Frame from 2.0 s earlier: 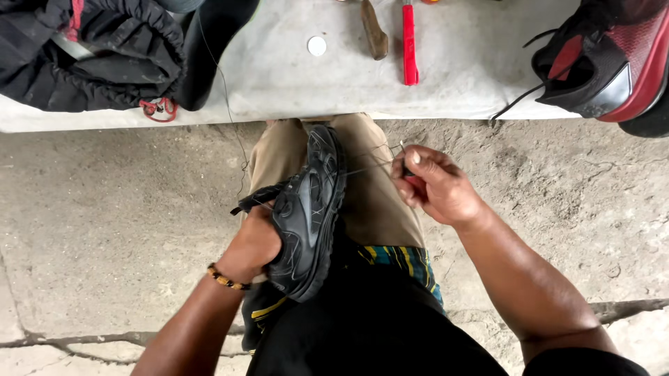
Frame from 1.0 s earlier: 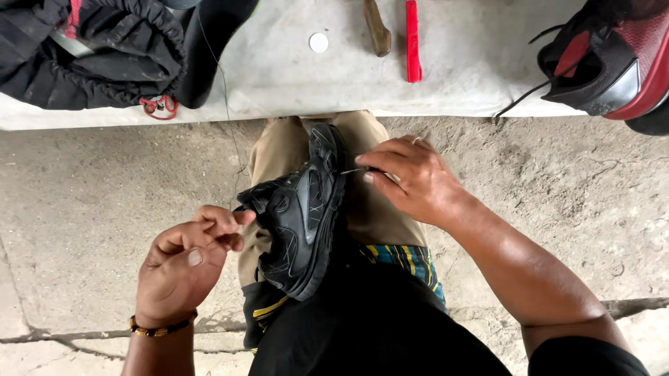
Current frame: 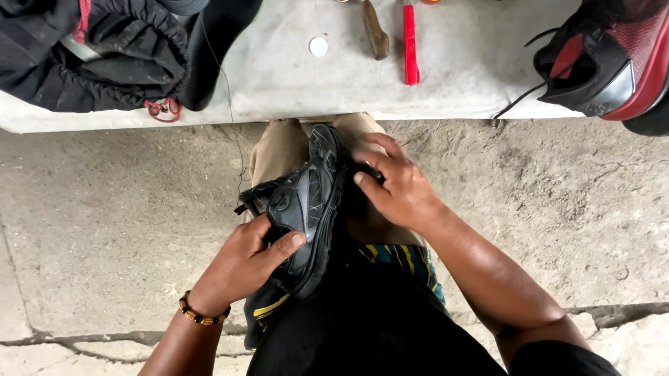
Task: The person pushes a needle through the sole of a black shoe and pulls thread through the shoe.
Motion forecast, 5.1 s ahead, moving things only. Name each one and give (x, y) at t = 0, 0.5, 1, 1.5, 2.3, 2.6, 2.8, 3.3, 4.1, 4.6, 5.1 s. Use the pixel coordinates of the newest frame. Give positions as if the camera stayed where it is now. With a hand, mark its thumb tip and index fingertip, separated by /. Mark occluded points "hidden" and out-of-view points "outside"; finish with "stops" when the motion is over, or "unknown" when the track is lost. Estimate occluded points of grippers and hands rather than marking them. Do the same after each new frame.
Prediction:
red-handled stitching awl: (370, 170) (365, 175) (360, 177) (392, 181) (376, 188) (375, 187) (369, 184) (358, 182) (359, 176) (351, 177) (354, 177)
long dark thread: (241, 183) (241, 182) (246, 235) (248, 168) (248, 168) (248, 168) (248, 168) (248, 168) (232, 235) (265, 216) (250, 178)
left hand: (295, 235)/(296, 226) (300, 225)/(303, 225) (251, 247)/(224, 275) (315, 211)/(315, 207) (319, 225)/(315, 209) (319, 226)/(319, 205) (322, 231)/(323, 206) (319, 228)/(319, 204) (228, 244)/(229, 236) (269, 230)/(276, 237) (309, 219)/(316, 214)
right hand: (358, 176)/(356, 154) (337, 187)/(356, 168) (330, 188)/(359, 179) (385, 186)/(374, 162) (371, 192)/(368, 183) (364, 194)/(373, 186) (361, 191)/(367, 183) (348, 191)/(355, 181) (353, 184)/(354, 168) (348, 187)/(364, 180) (346, 188)/(358, 177)

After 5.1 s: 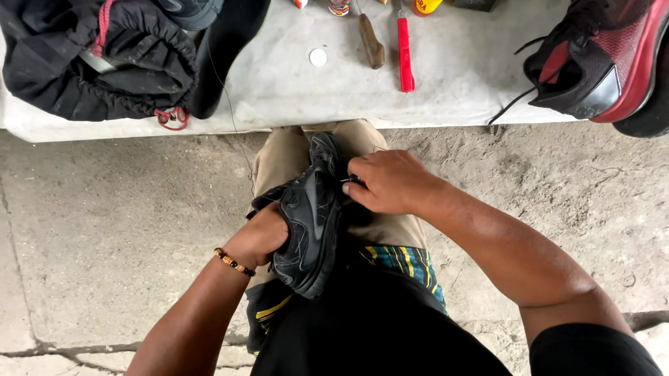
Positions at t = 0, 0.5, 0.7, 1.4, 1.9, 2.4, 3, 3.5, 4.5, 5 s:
red-handled stitching awl: (353, 180) (376, 170) (356, 185) (369, 174) (367, 176) (442, 180) (363, 183) (374, 183) (372, 192) (361, 186)
long dark thread: (253, 183) (249, 180) (247, 181) (221, 225) (231, 236) (251, 199) (248, 183) (246, 208) (256, 176) (256, 176)
left hand: (311, 221)/(318, 216) (305, 208)/(311, 204) (307, 205)/(312, 201) (227, 261)/(236, 263) (190, 236)/(210, 256) (286, 233)/(284, 219) (290, 221)/(282, 232) (265, 237)/(268, 256) (321, 226)/(317, 214) (321, 229)/(322, 208)
right hand: (346, 190)/(358, 179) (344, 188)/(387, 175) (342, 193)/(346, 191) (359, 181)/(354, 168) (361, 182)/(352, 169) (453, 160)/(424, 148) (346, 183)/(358, 185) (355, 185)/(361, 174) (367, 199)/(365, 185) (354, 194)/(362, 184)

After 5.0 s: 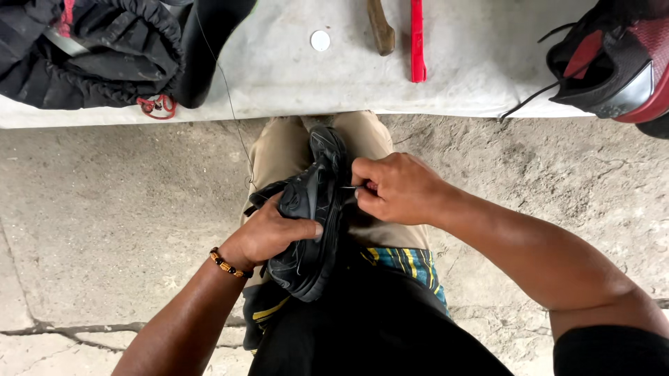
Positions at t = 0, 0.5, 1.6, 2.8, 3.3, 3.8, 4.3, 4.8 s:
red-handled stitching awl: (365, 187) (350, 183) (361, 179) (356, 174) (379, 170) (410, 187) (371, 171) (383, 177)
long dark thread: (251, 178) (251, 178) (236, 236) (248, 188) (251, 183) (249, 184) (239, 246) (251, 227)
left hand: (320, 229)/(322, 204) (320, 226)/(317, 200) (234, 251)/(234, 239) (318, 209)/(332, 198) (305, 194)/(318, 199) (306, 217)/(308, 210) (232, 271)/(221, 296) (259, 239)/(269, 222)
right hand: (357, 195)/(366, 185) (345, 190)/(350, 182) (355, 187)/(359, 171) (347, 185)/(368, 175) (347, 189)/(392, 175) (411, 169)/(395, 184) (366, 176)/(359, 161) (377, 183)/(368, 184)

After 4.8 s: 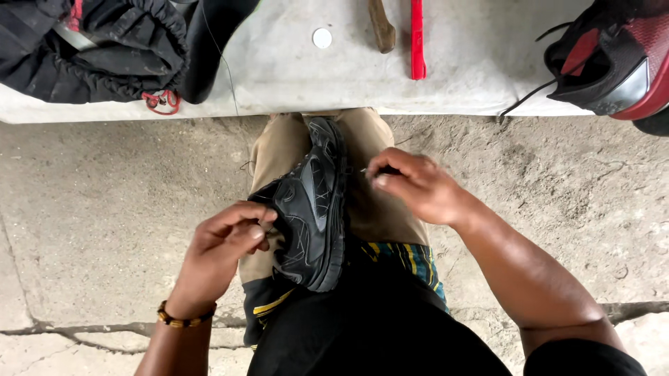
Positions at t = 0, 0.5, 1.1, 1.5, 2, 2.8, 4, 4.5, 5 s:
red-handled stitching awl: (385, 171) (421, 183) (369, 175) (370, 177) (376, 187) (372, 185) (343, 177) (358, 178) (356, 177)
long dark thread: (254, 219) (253, 168) (252, 171) (252, 216) (255, 171) (255, 171) (255, 171) (252, 221) (237, 248)
left hand: (262, 230)/(271, 214) (315, 221)/(305, 225) (267, 211)/(275, 245) (270, 239)/(257, 266) (332, 219)/(328, 211) (328, 220)/(326, 209) (325, 221)/(326, 203) (270, 241)/(247, 230) (233, 263)/(239, 255)
right hand: (379, 178)/(370, 178) (428, 143)/(420, 102) (349, 174)/(365, 180) (351, 177)/(367, 185) (369, 195)/(358, 172) (368, 187)/(370, 184) (337, 185)/(337, 175) (351, 187)/(351, 171) (351, 185)/(347, 170)

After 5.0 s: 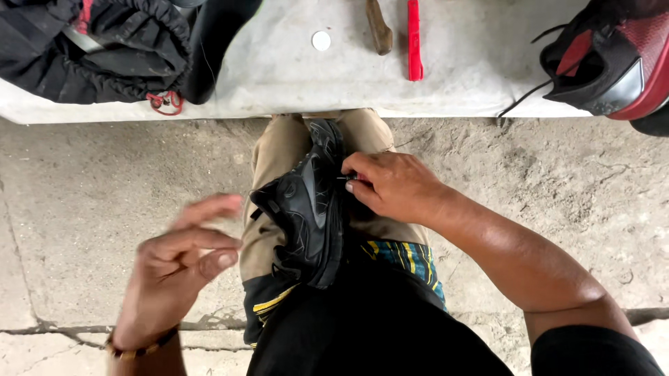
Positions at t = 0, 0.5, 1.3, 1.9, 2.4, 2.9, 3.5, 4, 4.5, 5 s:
red-handled stitching awl: (355, 178) (350, 178) (362, 183) (367, 183) (363, 174) (441, 174) (369, 178) (377, 174) (371, 192) (370, 192)
long dark thread: (238, 245) (251, 177) (254, 174) (251, 232) (252, 227) (258, 211) (251, 170) stops
left hand: (234, 259)/(239, 251) (320, 192)/(328, 204) (316, 207)/(320, 193) (232, 258)/(242, 263) (238, 247)/(238, 250) (276, 232)/(288, 222) (281, 227)/(292, 228) (282, 223)/(283, 237) (327, 218)/(326, 206) (325, 219)/(323, 207)
right hand: (350, 185)/(347, 170) (338, 188)/(348, 172) (338, 197)/(350, 175) (363, 186)/(357, 181) (364, 177)/(354, 168) (452, 141)/(423, 148) (350, 179)/(355, 177) (363, 176)/(361, 163) (364, 202)/(363, 182) (366, 199)/(362, 184)

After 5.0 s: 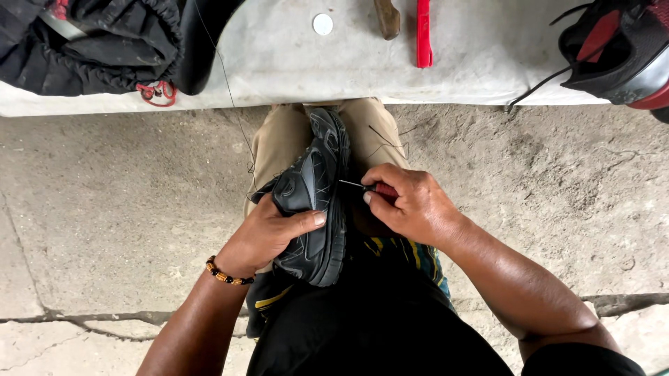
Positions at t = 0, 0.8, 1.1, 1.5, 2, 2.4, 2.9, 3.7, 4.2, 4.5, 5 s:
red-handled stitching awl: (374, 188) (360, 181) (356, 178) (360, 179) (358, 174) (351, 175) (357, 180) (394, 187) (366, 168) (363, 174) (391, 192)
long dark thread: (251, 166) (251, 166) (251, 166) (251, 166) (249, 230) (254, 186) (251, 168) (254, 169) (252, 209) (241, 146) (244, 149)
left hand: (327, 218)/(325, 204) (324, 217)/(325, 202) (323, 217)/(326, 199) (320, 198)/(322, 196) (247, 249)/(247, 239) (290, 215)/(294, 214) (305, 191)/(321, 183) (276, 228)/(286, 227) (252, 223)/(258, 204) (255, 190)/(253, 168) (362, 218)/(383, 157)
right hand: (370, 195)/(365, 179) (352, 189)/(355, 179) (348, 186)/(350, 178) (350, 189)/(352, 174) (350, 183)/(349, 168) (347, 184)/(353, 169) (349, 190)/(357, 170) (393, 179)/(380, 183) (364, 173)/(357, 161) (359, 176)/(353, 168) (395, 192)/(375, 191)

